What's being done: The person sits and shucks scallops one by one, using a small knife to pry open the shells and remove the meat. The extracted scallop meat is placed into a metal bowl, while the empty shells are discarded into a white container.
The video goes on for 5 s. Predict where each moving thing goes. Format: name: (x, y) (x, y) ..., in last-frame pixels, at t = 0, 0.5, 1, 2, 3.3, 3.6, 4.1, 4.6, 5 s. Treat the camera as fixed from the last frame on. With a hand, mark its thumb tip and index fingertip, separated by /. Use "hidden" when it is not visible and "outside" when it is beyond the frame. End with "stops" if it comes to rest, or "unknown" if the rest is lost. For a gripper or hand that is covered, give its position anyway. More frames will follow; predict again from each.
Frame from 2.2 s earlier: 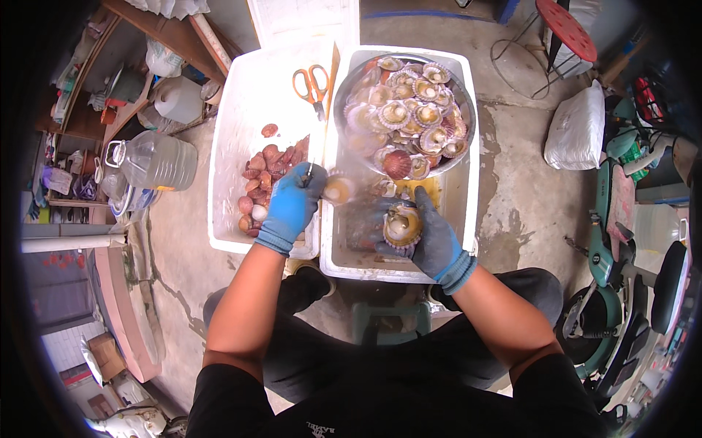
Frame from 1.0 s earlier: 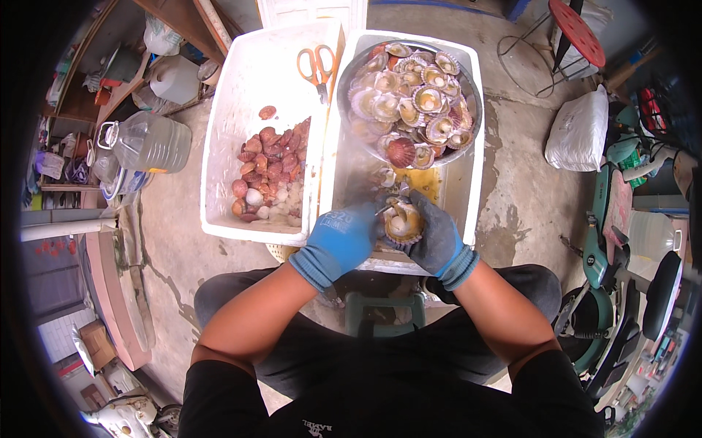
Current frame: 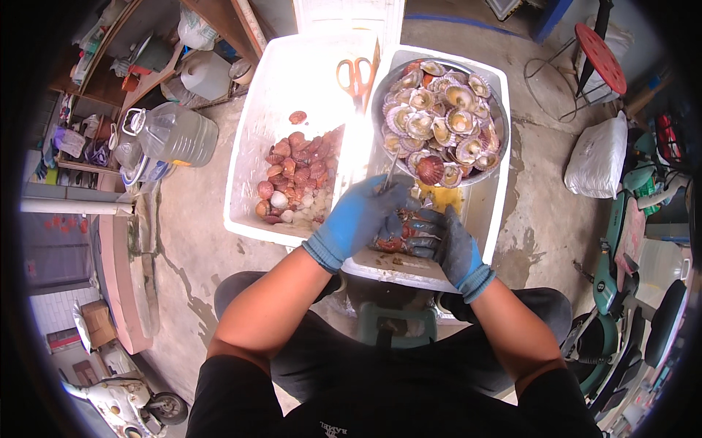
small shucking knife: (391, 173) hidden hidden (398, 210) (433, 235) (425, 235) (433, 238) (431, 239) (427, 237)
reddish ribbed scallop: hidden hidden hidden (416, 234) (456, 221) (449, 222) (458, 220) (457, 222) (447, 222)
left hand: (402, 189)/(411, 184) (289, 163)/(290, 166) (317, 177)/(318, 165) (403, 228)/(411, 197) (412, 254)/(422, 231) stops
right hand: (450, 205)/(418, 212) (418, 216)/(394, 224) (410, 227)/(393, 231) (433, 213)/(416, 218) (472, 193)/(440, 207) (468, 194)/(433, 210) (472, 195)/(439, 208) (471, 194)/(435, 208) (467, 191)/(434, 208)

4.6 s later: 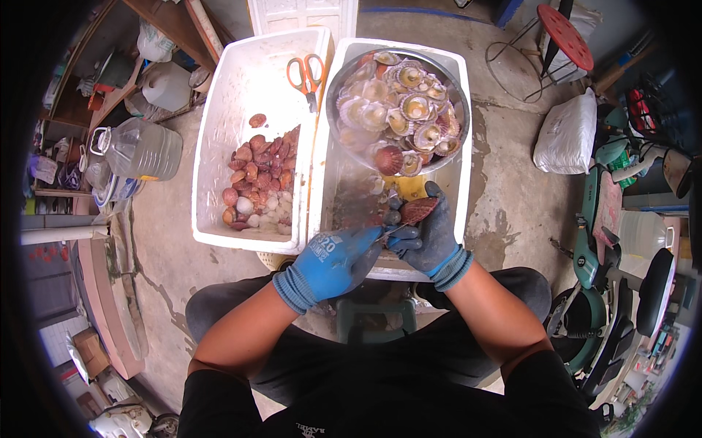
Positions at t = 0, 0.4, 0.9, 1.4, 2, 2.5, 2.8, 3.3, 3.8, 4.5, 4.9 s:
small shucking knife: (392, 230) (387, 228) (377, 237) (375, 224) hidden hidden hidden (371, 230) hidden hidden (371, 220)
reddish ribbed scallop: (418, 210) (408, 212) (398, 218) (396, 212) (380, 238) (389, 237) (394, 228) (391, 223) (388, 236) (393, 233) (396, 227)
pale scallop shell half: hidden hidden hidden hidden (351, 196) (340, 188) (372, 113) hidden hidden hidden hidden
left hand: (375, 248)/(383, 230) (372, 247)/(379, 227) (367, 250)/(372, 229) (371, 242)/(372, 234) (330, 189)/(331, 182) (324, 183)/(321, 182) (330, 174)/(342, 173) (370, 239)/(368, 236) (355, 234)/(350, 231) (339, 221)/(339, 217) (359, 233)/(356, 229)
right hand: (431, 181)/(394, 198) (425, 178)/(392, 198) (419, 182)/(377, 206) (425, 192)/(383, 188) (390, 221)/(368, 193) (398, 199)/(368, 213) (405, 201)/(383, 197) (404, 200)/(381, 198) (377, 249)/(376, 209) (406, 198)/(377, 209) (414, 191)/(388, 196)

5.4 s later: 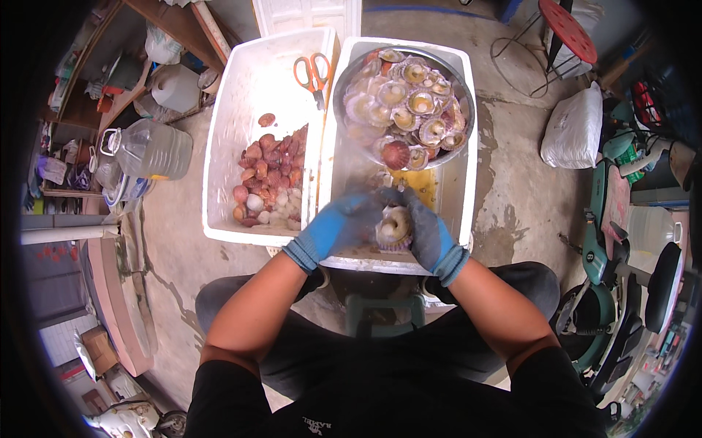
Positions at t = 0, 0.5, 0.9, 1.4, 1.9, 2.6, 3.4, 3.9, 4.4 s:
large metal bowl: (403, 108) (403, 108) (403, 108) (403, 108) (403, 108) (403, 106) (407, 111) (409, 94) outside
small shucking knife: (372, 186) (362, 153) hidden hidden hidden hidden hidden hidden hidden
left hand: (374, 210)/(376, 212) (369, 172)/(379, 178) (374, 240)/(382, 247) (302, 238)/(300, 232) (336, 183)/(332, 189) (359, 157)/(358, 148) (358, 169)/(362, 161) (323, 175)/(327, 171) (171, 6)/(215, 2)
right hand: (403, 195)/(382, 202) (406, 195)/(390, 200) (392, 211)/(377, 204) (381, 209)/(373, 206) (410, 178)/(405, 175) (450, 167)/(444, 174) (449, 77)/(449, 78) (496, 107)/(491, 104) (581, 52)/(595, 60)

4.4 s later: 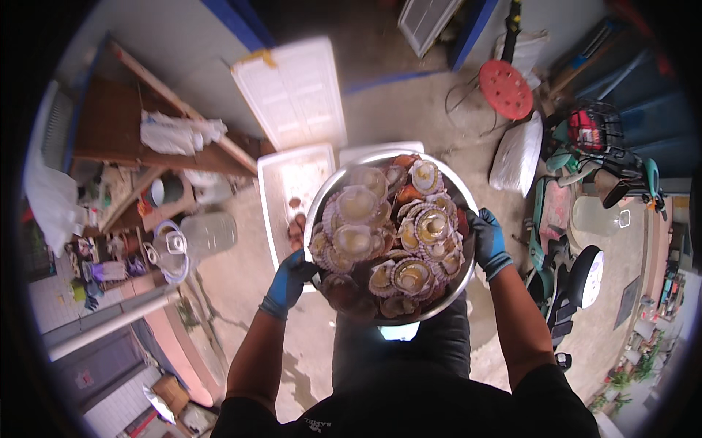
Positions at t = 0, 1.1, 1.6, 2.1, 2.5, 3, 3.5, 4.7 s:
large metal bowl: (392, 237) (491, 22) outside outside outside outside outside outside
left hand: (314, 267)/(321, 253) (378, 56)/(386, 50) outside outside outside outside outside outside
right hand: (466, 217)/(471, 223) (523, 24)/(523, 25) outside outside outside outside outside outside

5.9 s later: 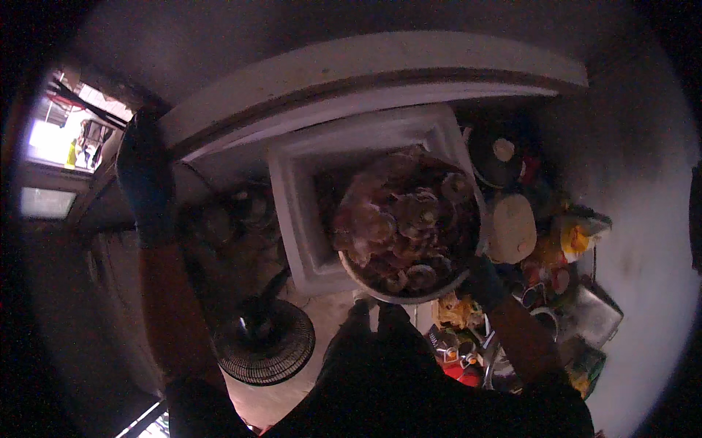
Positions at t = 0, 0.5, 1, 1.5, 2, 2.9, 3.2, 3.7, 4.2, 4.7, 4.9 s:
large metal bowl: (409, 224) (393, 202) (379, 190) (368, 167) (469, 209) (483, 322) (371, 329) (208, 386) (209, 429) (192, 431) (186, 431)
white chest freezer lid: (367, 79) (321, 77) (340, 72) (355, 69) (364, 69) (366, 183) (366, 183) (366, 183) hidden hidden hidden
left hand: (148, 132)/(148, 111) (163, 109)/(163, 98) (164, 94)/(170, 91) (164, 81)/(164, 71) (167, 93)/(166, 69) (281, 324)/(276, 301) (255, 415)/(243, 406) outside outside outside outside
right hand: (471, 258)/(462, 260) (419, 193)/(420, 195) (366, 162)/(352, 148) (416, 164)/(411, 129) (507, 228)/(502, 211) (508, 356)/(499, 349) (422, 370)/(412, 365) (232, 389)/(237, 390) (202, 421)/(209, 419) (190, 428)/(197, 427) (184, 429)/(191, 428)

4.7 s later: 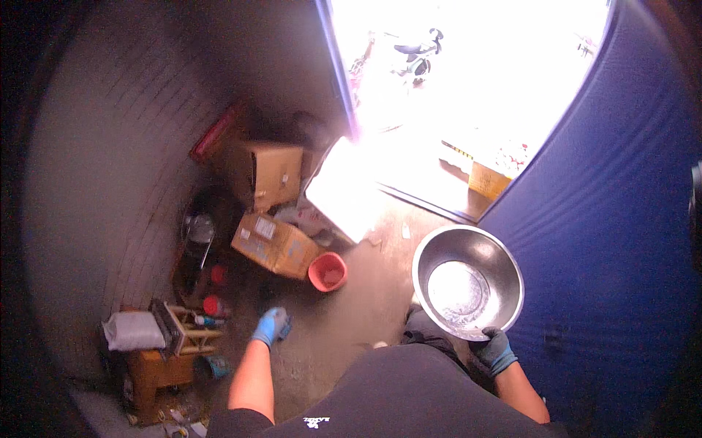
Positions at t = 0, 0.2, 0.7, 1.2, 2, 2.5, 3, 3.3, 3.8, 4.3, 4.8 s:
large metal bowl: (468, 283) (462, 224) (467, 129) (490, 125) (496, 95) (508, 91) (513, 80) (506, 82) (515, 87) (474, 64) (467, 67)
left hand: (285, 315)/(287, 317) (283, 245)/(285, 245) (350, 162)/(348, 169) (399, 81)/(397, 85) (439, 50)/(438, 53) (411, 58)/(410, 62) (456, 42)/(454, 45) (472, 40)/(471, 43) (492, 44)/(491, 46) (540, 78)/(539, 81) (548, 110)/(546, 113)
right hand: (485, 327)/(470, 320) (480, 262)/(467, 261) (480, 149)/(470, 152) (488, 135)/(485, 137) (486, 99)/(486, 101) (501, 92)/(501, 92) (501, 75)/(503, 80) (495, 75)/(496, 80) (503, 75)/(504, 82) (472, 54)/(473, 59) (471, 52)/(470, 58)

